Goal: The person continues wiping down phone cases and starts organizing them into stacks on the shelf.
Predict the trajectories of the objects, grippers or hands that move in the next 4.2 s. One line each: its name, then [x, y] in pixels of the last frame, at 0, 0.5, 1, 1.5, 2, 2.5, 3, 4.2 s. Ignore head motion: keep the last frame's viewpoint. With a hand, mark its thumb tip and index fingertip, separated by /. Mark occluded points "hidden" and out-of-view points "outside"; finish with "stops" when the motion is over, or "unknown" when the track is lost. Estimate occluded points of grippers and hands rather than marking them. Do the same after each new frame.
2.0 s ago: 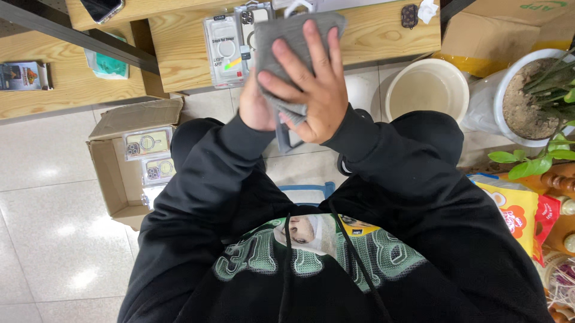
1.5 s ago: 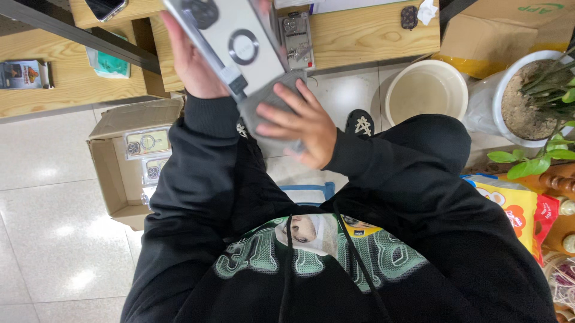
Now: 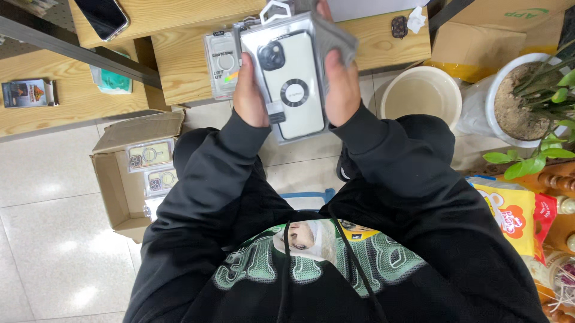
phone case in clear IRIS retail box: [289, 79] [223, 47] [297, 80] [205, 47] [230, 49] [272, 57] [230, 59] [272, 69]
gray cleaning cloth: [334, 43] [301, 108] [346, 52] [296, 107] [309, 92] [284, 66] [262, 113] [280, 85]
white plastic hang tab: [276, 12] [282, 14] [289, 16] hidden hidden hidden hidden hidden
left hand: [244, 60]/[269, 45] [167, 34]/[195, 18] [254, 59]/[279, 49] [145, 34]/[168, 3] [193, 41]/[231, 15] [257, 54]/[262, 26] [205, 34]/[217, 30] [235, 57]/[278, 45]
right hand: [333, 57]/[321, 17] [300, 117]/[282, 94] [350, 57]/[334, 20] [295, 110]/[280, 83] [333, 67]/[330, 97] [276, 97]/[273, 65] [261, 149]/[252, 127] [263, 139]/[249, 109]

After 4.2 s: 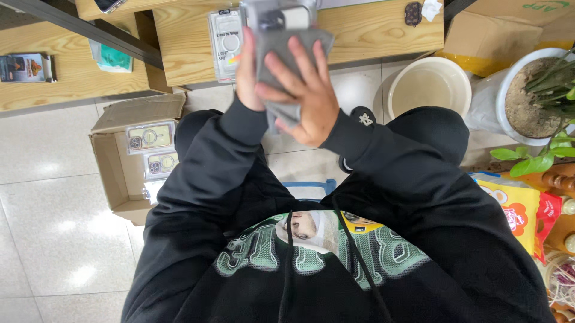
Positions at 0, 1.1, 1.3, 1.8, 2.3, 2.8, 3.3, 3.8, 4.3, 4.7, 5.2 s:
phone case in clear IRIS retail box: [283, 49] [268, 28] [255, 39] [222, 31] [304, 73] [239, 40] [255, 42] [285, 37] [296, 54] [303, 71] [299, 57]
gray cleaning cloth: [289, 67] [283, 66] [271, 90] [295, 102] [359, 44] [312, 90] [289, 110] [339, 48] [315, 48] [320, 44] [332, 44]
white plastic hang tab: hidden hidden hidden hidden [300, 5] hidden hidden hidden [283, 57] [294, 73] [263, 50]
left hand: [244, 34]/[290, 23] [263, 24]/[261, 7] [255, 22]/outside [171, 2]/[201, 2] [267, 42]/[291, 21] [179, 18]/outside [246, 27]/[215, 15] [295, 85]/outside [327, 112]/[291, 16] [327, 111]/[301, 34] [308, 108]/[286, 12]
right hand: [269, 124]/[256, 91] [282, 115]/[269, 79] [270, 134]/[257, 107] [314, 79]/[327, 100] [366, 43]/[355, 14] [299, 96]/[301, 60] [298, 105]/[275, 92] [345, 58]/[329, 62] [314, 99]/[300, 54] [312, 94]/[297, 46] [325, 65]/[328, 23]

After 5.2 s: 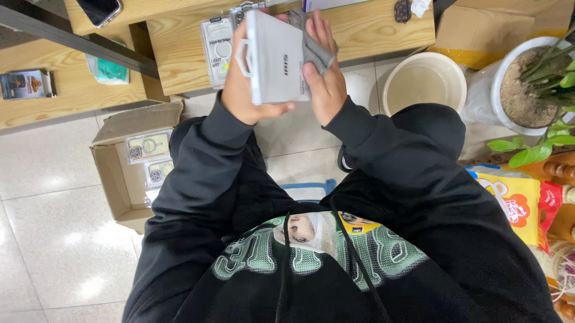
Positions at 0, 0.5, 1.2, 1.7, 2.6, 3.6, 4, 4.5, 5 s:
phone case in clear IRIS retail box: [280, 61] [295, 81] [212, 49] [296, 90] [236, 56] [239, 52] [222, 54] [282, 53] [264, 55]
gray cleaning cloth: [314, 47] [317, 36] [283, 83] [293, 52] [256, 114] [278, 86] [305, 63] [332, 51] [328, 74]
white plastic hang tab: [244, 57] [288, 42] hidden hidden hidden hidden [164, 16] [228, 26] [291, 37]
left hand: [292, 110]/[264, 19] [295, 118]/[286, 26] [159, 38]/[193, 0] [261, 58]/[286, 36] [179, 25]/[233, 6] [179, 57]/[214, 29] [153, 51]/[203, 21] [292, 92]/[272, 24] [305, 77]/[267, 25]
right hand: [309, 68]/[310, 26] [319, 83]/[306, 27] [289, 101]/[278, 74] [282, 110]/[272, 53] [263, 153]/[241, 135] [274, 135]/[261, 94] [314, 64]/[302, 40] [368, 42]/[352, 23] [345, 59]/[309, 38]

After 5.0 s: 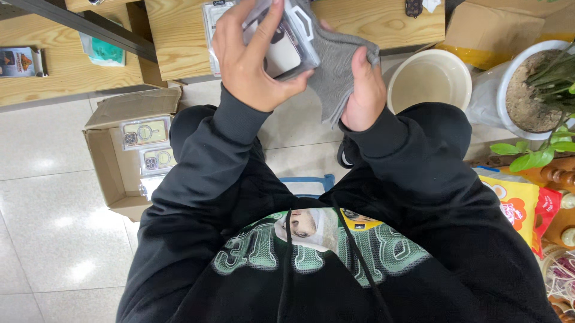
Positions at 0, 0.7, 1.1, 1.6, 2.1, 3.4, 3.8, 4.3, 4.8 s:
phone case in clear IRIS retail box: [274, 43] [277, 49] [264, 51] [257, 47] [255, 35] [257, 50] [265, 54] [268, 64] [287, 82]
gray cleaning cloth: [341, 67] [339, 55] [350, 43] [324, 37] [330, 67] outside outside outside outside
white plastic hang tab: [304, 24] [321, 37] [321, 38] [307, 23] [290, 5] outside outside outside [304, 16]
left hand: [315, 69]/[280, 10] [328, 76]/[298, 18] [319, 80]/[290, 14] [315, 79]/[279, 9] [301, 54]/outside [208, 24]/outside [211, 24]/[287, 2] [219, 30]/[294, 12] [261, 42]/[312, 48]
right hand: [363, 52]/[323, 27] [359, 42]/[330, 19] [363, 47]/[348, 32] [310, 76]/[302, 38] [341, 53]/[330, 52] outside outside outside [315, 44]/[313, 31]

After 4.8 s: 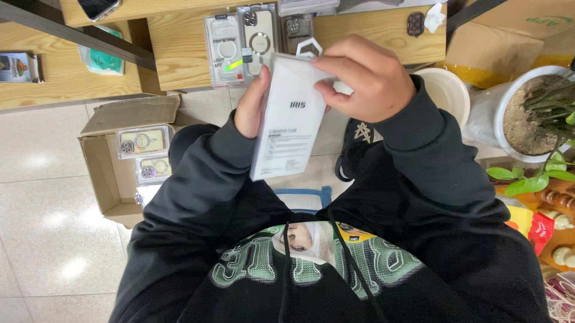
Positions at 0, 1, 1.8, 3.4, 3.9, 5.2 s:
phone case in clear IRIS retail box: [290, 117] [296, 125] [295, 122] hidden [234, 7] [234, 7]
gray cleaning cloth: [368, 3] [368, 3] [368, 3] [368, 3] [368, 3] [358, 34]
white plastic hang tab: [309, 48] [314, 60] [315, 71] [334, 70] [315, 62] [307, 66]
left hand: [265, 73]/[316, 78] [270, 91]/[317, 67] [284, 110]/[312, 61] unknown
right hand: [319, 77]/[318, 68] [341, 60]/[340, 65] [326, 69]/[329, 73] [352, 62]/[346, 63] [330, 65]/[324, 65] [378, 44]/[383, 7]

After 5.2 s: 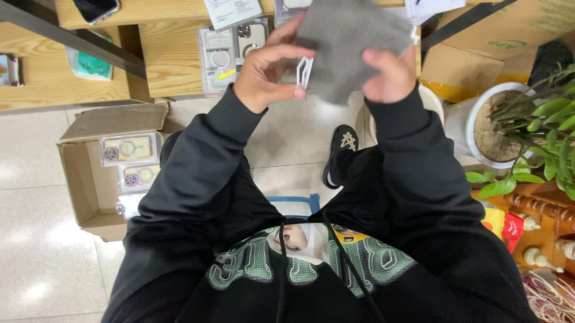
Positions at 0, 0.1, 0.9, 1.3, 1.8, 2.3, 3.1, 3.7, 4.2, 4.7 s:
gray cleaning cloth: [350, 45] [337, 75] [329, 90] [332, 93] [337, 92] [337, 99] [335, 100] [340, 91] [337, 94] [346, 91]
white plastic hang tab: [305, 72] [299, 67] [308, 63] [313, 70] [314, 74] [318, 77] [319, 72] [301, 59] [318, 73] [324, 78]
left hand: [307, 94]/[309, 58] [304, 93]/[305, 55] [309, 85]/[311, 53] [317, 88]/[316, 58] [318, 101]/[318, 66] [322, 97]/[319, 65] [324, 92]/[319, 62] [305, 86]/[301, 47] [321, 103]/[319, 69] [326, 108]/[323, 73]
right hand: [368, 55]/[372, 23] [351, 72]/[353, 42] [325, 72]/[322, 76] [322, 77]/[323, 79] [328, 74]/[333, 70] [328, 78]/[324, 77] [325, 74]/[323, 80] [334, 76]/[335, 80] [329, 78]/[332, 72] [333, 70]/[336, 73]

